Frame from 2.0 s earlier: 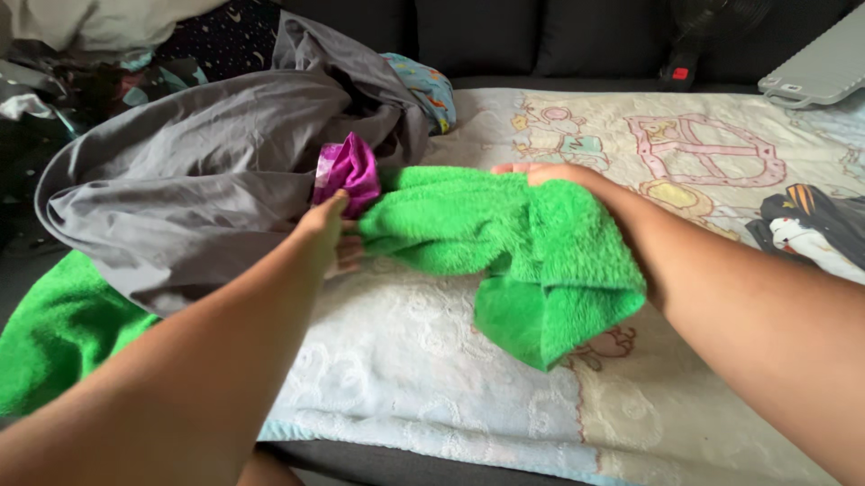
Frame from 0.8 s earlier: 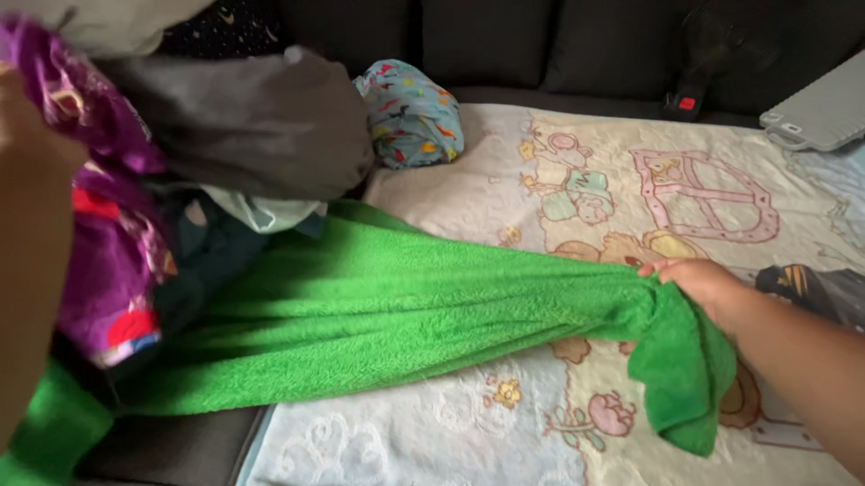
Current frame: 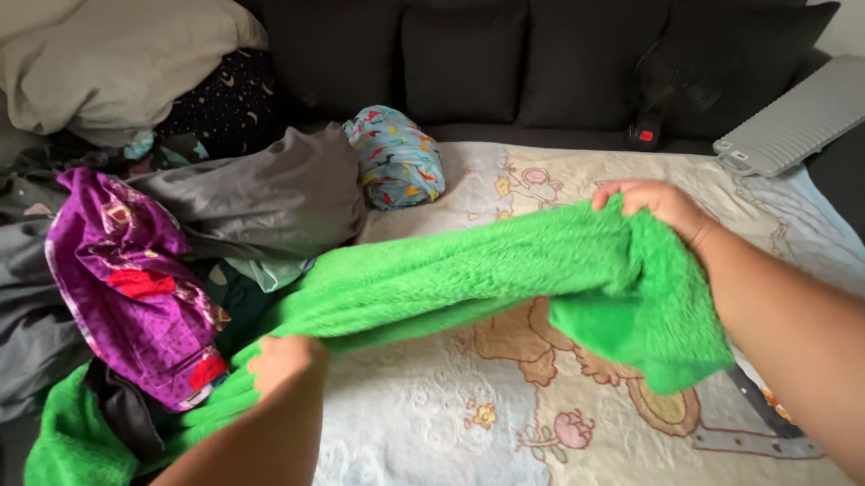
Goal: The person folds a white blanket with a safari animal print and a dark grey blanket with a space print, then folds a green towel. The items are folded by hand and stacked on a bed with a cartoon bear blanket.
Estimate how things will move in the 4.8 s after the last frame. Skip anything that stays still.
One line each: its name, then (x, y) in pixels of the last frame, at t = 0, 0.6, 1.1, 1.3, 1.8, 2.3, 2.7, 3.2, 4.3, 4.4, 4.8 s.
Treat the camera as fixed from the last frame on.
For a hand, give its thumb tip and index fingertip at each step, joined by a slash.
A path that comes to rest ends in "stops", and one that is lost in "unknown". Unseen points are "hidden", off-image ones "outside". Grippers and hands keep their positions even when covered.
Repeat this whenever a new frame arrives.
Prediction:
green fluffy towel: (392, 286) (372, 261) (430, 213) (453, 247) (465, 319) (454, 292) (427, 222) (493, 274) (515, 261) (516, 263) (494, 229)
blue cloth with pink hearts: (243, 297) (243, 297) (243, 297) (243, 297) (243, 297) (236, 272) (304, 376) (281, 319) stops
left hand: (310, 334)/(292, 331) (370, 251)/(353, 237) (392, 186)/(367, 163) (456, 176)/(432, 140) (419, 321)/(445, 343) (266, 197)/(302, 187) outside (388, 91)/(484, 119) (442, 87)/(479, 152) (430, 105)/(444, 157) (353, 29)/(348, 27)
right hand: (627, 210)/(597, 209) (578, 292)/(562, 304) (601, 57)/(502, 130) (554, 74)/(475, 176) (498, 250)/(475, 242) (492, 254)/(447, 238) (479, 202)/(451, 160) (518, 163)/(484, 177) (596, 160)/(578, 184) (619, 153)/(603, 177) (751, 105)/(740, 118)

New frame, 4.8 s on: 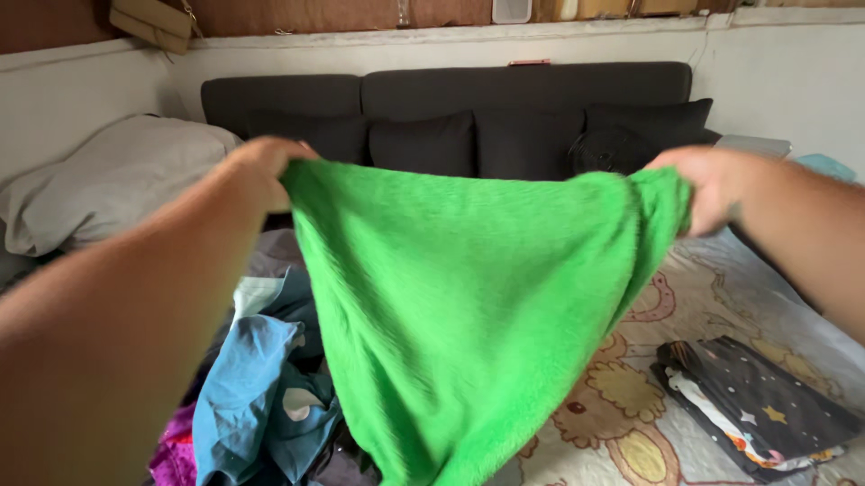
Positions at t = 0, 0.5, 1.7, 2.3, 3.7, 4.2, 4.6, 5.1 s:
green fluffy towel: (453, 297) (448, 227) (467, 249) (486, 229) (534, 395) (502, 421) (501, 207) (486, 347)
left hand: (319, 146)/(315, 145) (235, 94)/(229, 54) (181, 109)/(180, 99) (190, 76)/(205, 103) (276, 385)/(282, 414) (330, 379)/(340, 403) (264, 163)/(294, 136) (231, 413)/(256, 400)
right hand: (639, 178)/(632, 188) (681, 121)/(684, 94) (785, 51)/(784, 54) (808, 66)/(803, 71) (771, 334)/(760, 350) (689, 358)/(688, 394) (842, 66)/(759, 54) (805, 344)/(780, 349)

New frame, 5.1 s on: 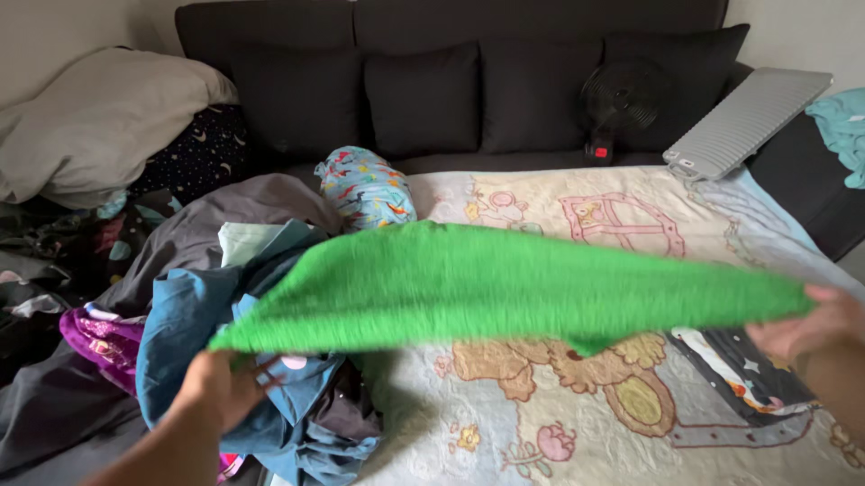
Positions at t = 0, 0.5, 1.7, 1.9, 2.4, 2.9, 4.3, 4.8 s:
green fluffy towel: (487, 286) (488, 345) (482, 355) (489, 364) (494, 363) (471, 368) (503, 381) (502, 384)
left hand: (234, 347)/(258, 335) (266, 452)/(279, 415) (321, 365)/(296, 359) (359, 384)/(343, 385) (371, 387)/(368, 378) (287, 412)/(282, 404) (371, 324)/(361, 337) (393, 333)/(397, 339)
right hand: (804, 286)/(777, 291) (767, 365)/(765, 377) (635, 405)/(654, 358) (592, 415)/(594, 372) (597, 443)/(569, 411) (604, 440)/(587, 430) (637, 319)/(642, 332) (590, 332)/(581, 324)

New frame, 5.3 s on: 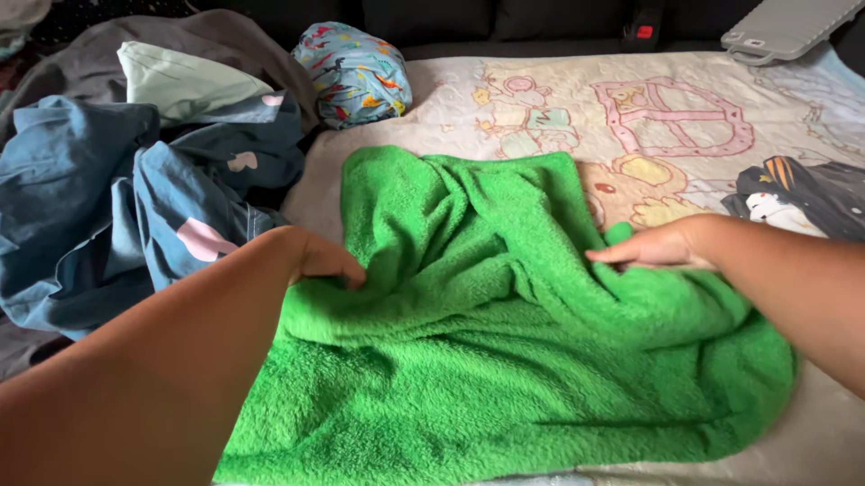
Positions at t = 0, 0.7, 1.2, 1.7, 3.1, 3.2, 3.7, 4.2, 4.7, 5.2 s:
green fluffy towel: (500, 317) (503, 306) (509, 303) (517, 310) (511, 310) (510, 310) (498, 316) (502, 306) (503, 302) (495, 325)
left hand: (364, 282)/(359, 292) (344, 192)/(340, 198) (323, 216)/(293, 205) (309, 202)/(300, 201) (426, 361)/(464, 258) (417, 342)/(477, 262) (408, 280)/(407, 246) (357, 187)/(331, 192) (295, 205)/(297, 203) (308, 203)/(314, 216)
right hand: (595, 257)/(600, 277) (639, 185)/(641, 182) (646, 194)/(653, 186) (624, 167)/(642, 141) (583, 271)/(584, 255) (587, 267)/(573, 251) (589, 213)/(566, 255) (633, 187)/(626, 155) (672, 144)/(707, 125) (637, 174)/(630, 186)

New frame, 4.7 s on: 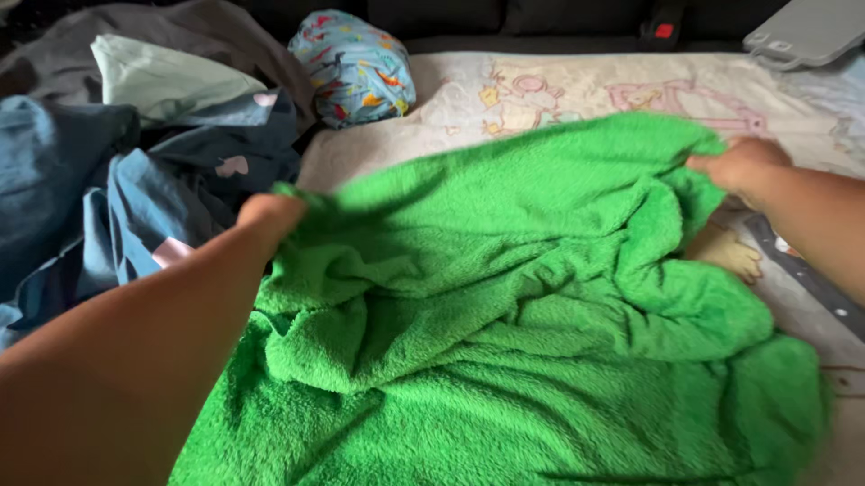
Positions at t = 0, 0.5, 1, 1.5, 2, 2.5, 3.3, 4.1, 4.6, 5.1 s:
green fluffy towel: (507, 324) (498, 348) (501, 315) (497, 315) (497, 292) (505, 301) (499, 290) (509, 306) (507, 303) (511, 298)
left hand: (293, 218)/(296, 214) (307, 214)/(313, 227) (275, 132)/(262, 115) (310, 143)/(297, 138) (362, 152)/(318, 94) (317, 277)/(287, 274) (295, 345)/(273, 299) (223, 392)/(217, 391) (245, 347)/(245, 326) (321, 232)/(315, 195)
right hand: (690, 164)/(728, 144) (651, 193)/(643, 204) (713, 160)/(717, 165) (704, 145)/(706, 165) (646, 173)/(664, 141) (692, 257)/(703, 273) (802, 330)/(794, 322) outside/(831, 423) (816, 348)/(807, 317) (690, 253)/(694, 214)

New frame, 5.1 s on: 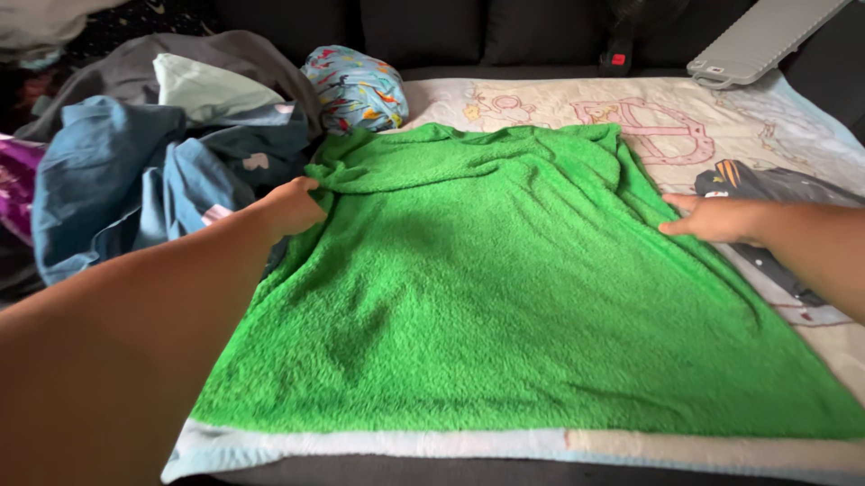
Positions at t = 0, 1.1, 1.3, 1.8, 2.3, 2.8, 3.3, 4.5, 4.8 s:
green fluffy towel: (500, 277) (503, 279) (503, 281) (505, 277) (506, 278) (496, 231) (495, 144) (537, 102) (512, 161)
left hand: (323, 218)/(318, 185) (295, 224)/(287, 225) (286, 220)/(285, 227) (318, 189)/(324, 210) (292, 161)/(293, 180) (221, 62)/(217, 77) outside outside outside
right hand: (661, 231)/(664, 198) (717, 210)/(710, 206) (717, 221)/(730, 221) (676, 209)/(671, 232) (730, 163)/(718, 175) (823, 80)/(794, 89) outside outside outside

